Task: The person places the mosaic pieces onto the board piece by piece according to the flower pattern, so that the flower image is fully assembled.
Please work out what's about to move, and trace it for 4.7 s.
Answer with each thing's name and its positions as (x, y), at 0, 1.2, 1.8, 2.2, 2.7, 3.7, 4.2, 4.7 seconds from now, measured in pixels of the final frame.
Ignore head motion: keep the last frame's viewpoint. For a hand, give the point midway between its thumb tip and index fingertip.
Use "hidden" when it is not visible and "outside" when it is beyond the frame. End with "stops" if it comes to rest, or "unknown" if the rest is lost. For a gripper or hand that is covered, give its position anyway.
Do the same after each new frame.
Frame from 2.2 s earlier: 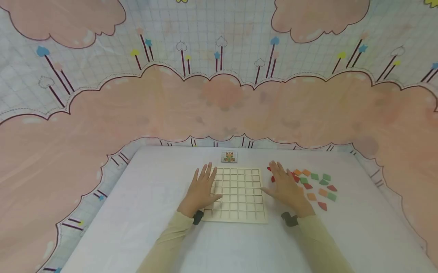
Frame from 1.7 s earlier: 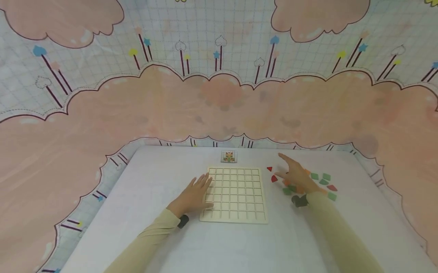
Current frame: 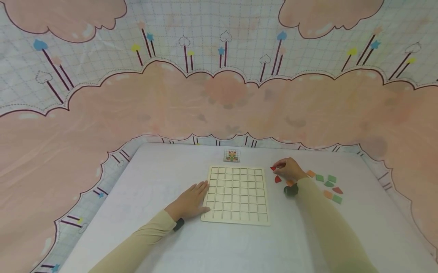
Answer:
red triangle mosaic piece: (273, 168) (239, 173) (236, 175) stops
red quarter-circle mosaic piece: (278, 179) (278, 179) (278, 179) (278, 179) (278, 179) (277, 179) (276, 178) (268, 173)
right hand: (269, 170) (235, 175) (233, 177) (233, 176) (255, 169) (272, 179) (272, 179) (263, 175)

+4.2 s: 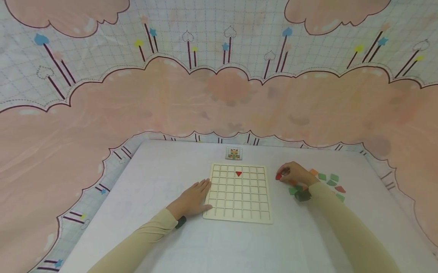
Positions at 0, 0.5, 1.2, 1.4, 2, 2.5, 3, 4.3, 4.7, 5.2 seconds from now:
red quarter-circle mosaic piece: (279, 177) (270, 172) (253, 172) (250, 173) (247, 174) stops
right hand: (274, 177) (265, 173) (249, 173) (246, 174) (243, 175) (243, 175) (244, 175) (251, 171) (275, 168) (292, 175)

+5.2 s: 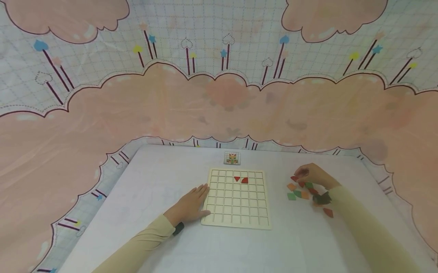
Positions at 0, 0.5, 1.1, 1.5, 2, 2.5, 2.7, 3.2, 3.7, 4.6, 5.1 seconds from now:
red quarter-circle mosaic piece: (302, 184) (302, 184) (299, 183) (298, 183) (301, 183) (299, 184) (298, 182) (301, 183) (301, 183) (295, 178) (272, 173)
right hand: (290, 179) (295, 183) (292, 184) (293, 184) (297, 184) (295, 186) (292, 185) (294, 185) (295, 185) (291, 179) (267, 174)

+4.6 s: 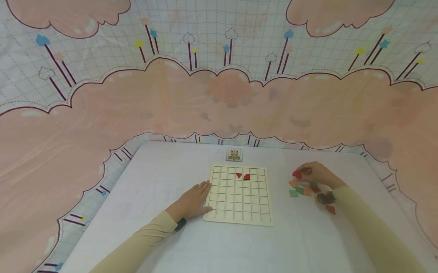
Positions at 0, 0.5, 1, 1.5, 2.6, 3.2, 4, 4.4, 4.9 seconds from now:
red quarter-circle mosaic piece: (298, 175) (274, 170) (249, 172) (238, 173) (231, 175) stops
right hand: (293, 176) (269, 170) (244, 173) (233, 174) (228, 175) (227, 175) (231, 171) (247, 165) (276, 168)

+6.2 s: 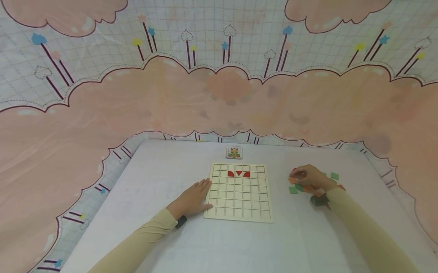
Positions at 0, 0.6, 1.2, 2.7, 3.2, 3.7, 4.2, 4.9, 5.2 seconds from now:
orange square mosaic piece: (293, 180) (295, 180) (287, 174) (247, 181) stops
right hand: (288, 180) (290, 181) (283, 176) (244, 181) (245, 181) (263, 172) (291, 168) (302, 170) (298, 170)

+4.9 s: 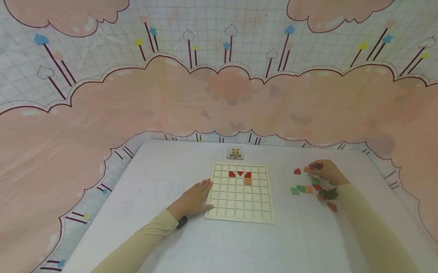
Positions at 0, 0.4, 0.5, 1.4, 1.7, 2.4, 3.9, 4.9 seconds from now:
orange square mosaic piece: (307, 170) (305, 171) (305, 170) (306, 171) (306, 171) (287, 166) (242, 179) (240, 182)
right hand: (303, 171) (300, 171) (300, 171) (301, 174) (301, 174) (283, 168) (236, 180) (236, 181)

